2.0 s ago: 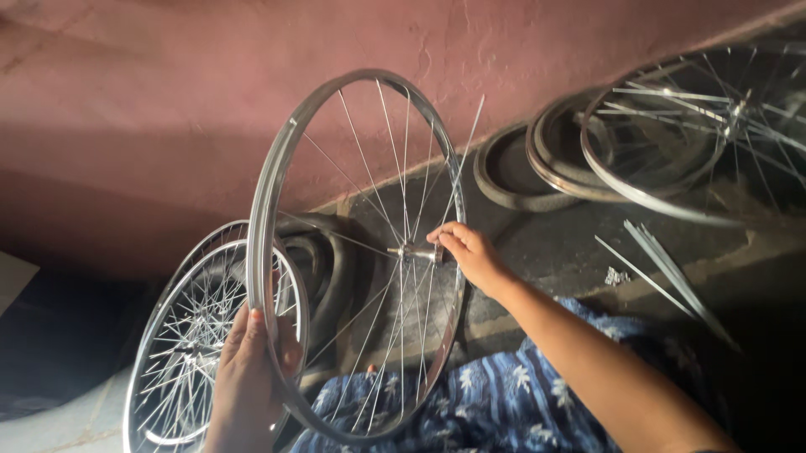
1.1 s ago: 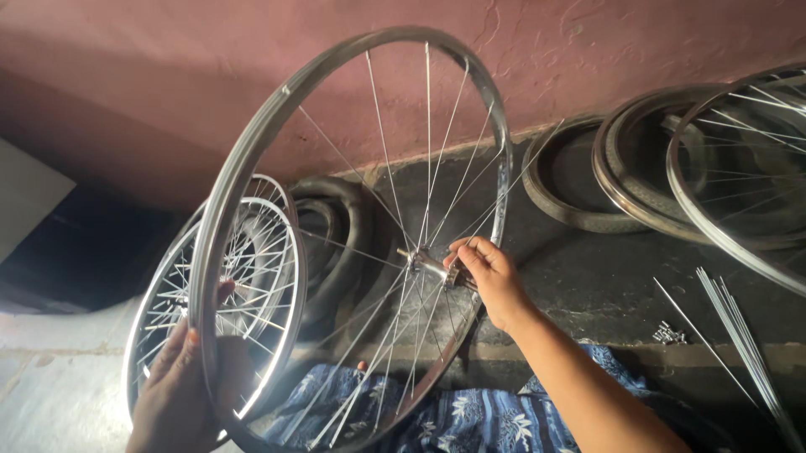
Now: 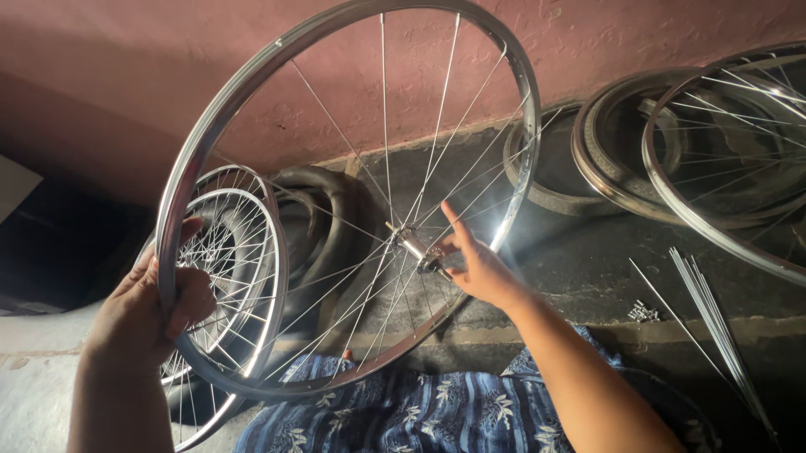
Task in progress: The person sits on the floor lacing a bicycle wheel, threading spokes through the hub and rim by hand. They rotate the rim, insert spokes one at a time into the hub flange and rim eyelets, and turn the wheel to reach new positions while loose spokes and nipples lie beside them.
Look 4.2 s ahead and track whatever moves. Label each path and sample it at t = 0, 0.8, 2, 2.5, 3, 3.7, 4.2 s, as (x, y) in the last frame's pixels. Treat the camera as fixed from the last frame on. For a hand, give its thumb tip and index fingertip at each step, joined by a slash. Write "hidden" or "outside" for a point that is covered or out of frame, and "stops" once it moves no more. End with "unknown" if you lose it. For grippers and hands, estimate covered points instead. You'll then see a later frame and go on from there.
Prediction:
partly laced silver bicycle wheel: (353, 201) (346, 201) (381, 162) (384, 161) (380, 166) (356, 188) (424, 162)
thin steel spoke: (497, 180) (523, 186) (485, 223) hidden hidden hidden (575, 137)
left hand: (153, 258)/(203, 227) (144, 271)/(192, 233) (232, 91)/(276, 89) (233, 107)/(280, 101) (225, 125)/(272, 114) (155, 238)/(207, 205) (247, 183)/(285, 168)
right hand: (447, 277)/(449, 205) (461, 249)/(458, 194) (498, 231)/(511, 175) (464, 256)/(457, 235) (457, 259)/(450, 223) (455, 245)/(446, 236) (489, 210)/(480, 207)

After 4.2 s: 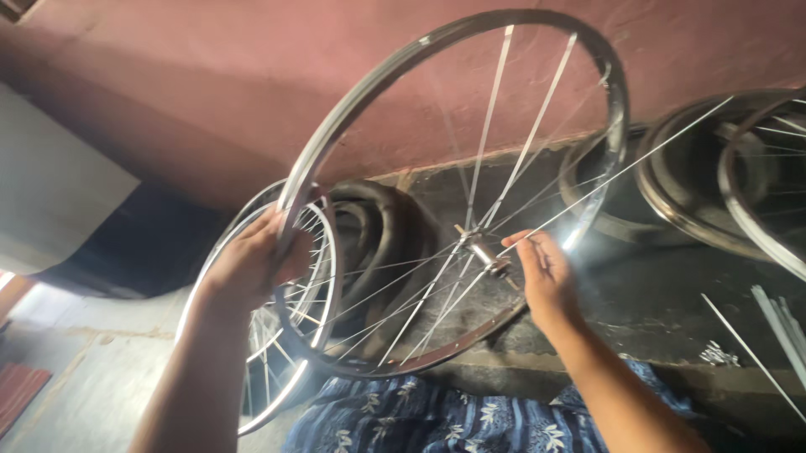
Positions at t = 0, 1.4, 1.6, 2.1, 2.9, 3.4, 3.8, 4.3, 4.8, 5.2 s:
partly laced silver bicycle wheel: (451, 195) (437, 221) (436, 221) (432, 221) (410, 210) (422, 212) (433, 207) (424, 214) stops
thin steel spoke: (617, 174) (401, 260) (400, 261) (404, 254) (379, 220) (395, 227) (408, 236) (399, 247) (392, 246) (388, 247)
left hand: (280, 210)/(317, 197) (305, 248)/(362, 238) (304, 247)/(366, 242) (304, 244)/(365, 235) (274, 193)/(335, 194) (302, 207)/(355, 207) (315, 220)/(375, 219) (300, 240)/(363, 236) (291, 234)/(352, 233) (294, 235)/(351, 232)
right hand: (521, 244)/(511, 240) (493, 262)/(485, 248) (489, 262)/(483, 249) (518, 239)/(514, 228) (568, 221)/(566, 209) (683, 234)/(687, 225) (707, 356)/(745, 340) (728, 356)/(755, 338) (698, 351)/(713, 330) (701, 344)/(718, 332)

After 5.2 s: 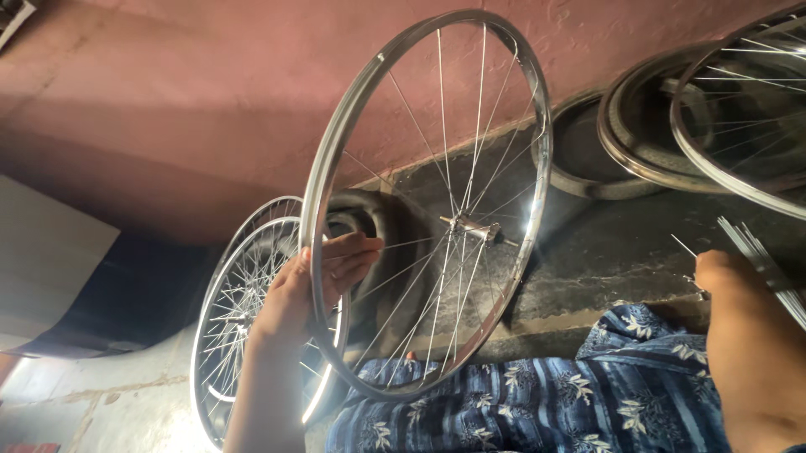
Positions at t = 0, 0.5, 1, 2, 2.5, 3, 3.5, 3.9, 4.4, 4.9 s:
partly laced silver bicycle wheel: (427, 205) (429, 215) (464, 237) (543, 217) (510, 228) (503, 233) (491, 235) (486, 236) (493, 234) (487, 236)
small metal spoke nipple: hidden hidden hidden hidden hidden (622, 245) (494, 232) hidden hidden hidden
left hand: (307, 250)/(359, 238) (317, 259)/(361, 249) (425, 262)/(453, 273) (575, 245)/(585, 251) (546, 224)/(547, 225) (523, 229)/(526, 226) (523, 227)/(525, 221) (511, 234)/(525, 224) (511, 233)/(520, 225) (511, 234)/(515, 224)
right hand: (694, 284)/(707, 271) (687, 268)/(701, 262) (545, 377)/(544, 353) (590, 389)/(594, 375) (592, 397)/(596, 391) (633, 260)/(626, 236) (516, 242)/(498, 224) (507, 244)/(496, 229) (511, 244)/(496, 216) (513, 273)/(495, 235)

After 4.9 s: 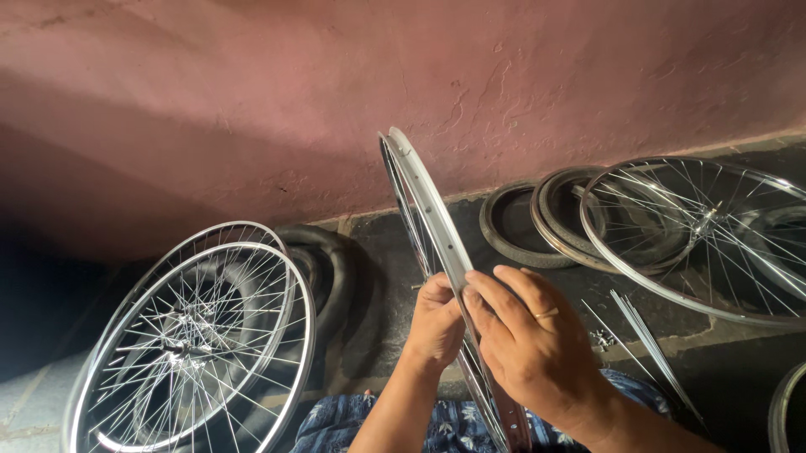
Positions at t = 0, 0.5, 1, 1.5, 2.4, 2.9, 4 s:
left hand: (464, 291)/(467, 283) (456, 291)/(461, 275) (461, 286)/(471, 274) (462, 289)/(475, 268) (453, 294)/(465, 290) (457, 289)/(471, 291) (452, 283)/(472, 265)
right hand: (479, 322)/(470, 288) (481, 337)/(468, 292) (490, 335)/(471, 295) (477, 300)/(470, 287) (501, 412)/(514, 382) (514, 414)/(517, 385) (500, 391)/(490, 364)

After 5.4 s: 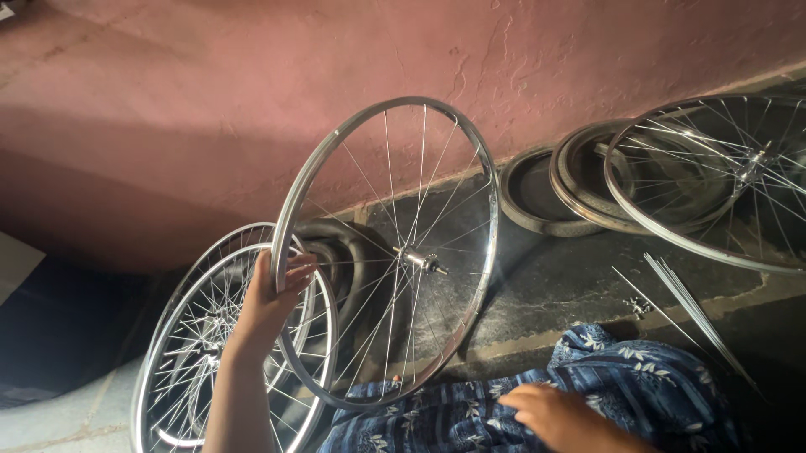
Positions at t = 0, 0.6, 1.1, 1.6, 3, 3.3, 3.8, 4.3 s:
partly laced silver bicycle wheel: (385, 253) (399, 254) (385, 257) (375, 267) (356, 265) (353, 265) (357, 266) (363, 267)
thin steel spoke: (659, 310) (659, 310) (668, 309) (683, 303) (499, 282) (500, 284) (500, 281) (491, 290)
left hand: (299, 293)/(294, 249) (311, 308)/(309, 261) (294, 321)/(294, 272) (289, 367)/(279, 308) (289, 392)/(263, 351) (286, 393)/(261, 353) (289, 402)/(266, 356) (297, 403)/(276, 361)
right hand: (519, 411)/(500, 393) (689, 351)/(698, 344) (701, 353)/(709, 350) (726, 306)/(728, 304) (588, 308)/(575, 307) (583, 312)/(571, 311) (579, 310)/(566, 308) (546, 313)/(536, 311)

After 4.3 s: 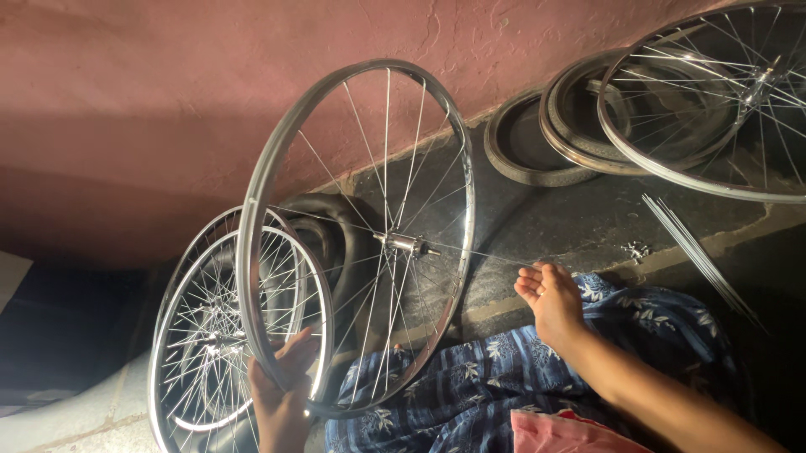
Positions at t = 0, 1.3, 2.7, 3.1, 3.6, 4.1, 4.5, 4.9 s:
partly laced silver bicycle wheel: (356, 239) (384, 242) (372, 258) (371, 257) (370, 253) (362, 236) stops
thin steel spoke: (485, 255) (388, 232) (371, 226) (372, 265) (377, 279) (362, 255) (361, 263) (364, 289)
left hand: (307, 378)/(281, 342) (317, 340)/(334, 317) (324, 206)/(330, 194) (253, 314)/(290, 292) (334, 337)/(323, 288) (302, 320)/(302, 266) (305, 320)/(305, 266) (306, 327)/(289, 283)
right hand: (547, 265)/(537, 264) (434, 235)/(450, 210) (419, 240)/(419, 236) (431, 244)/(427, 241) stops

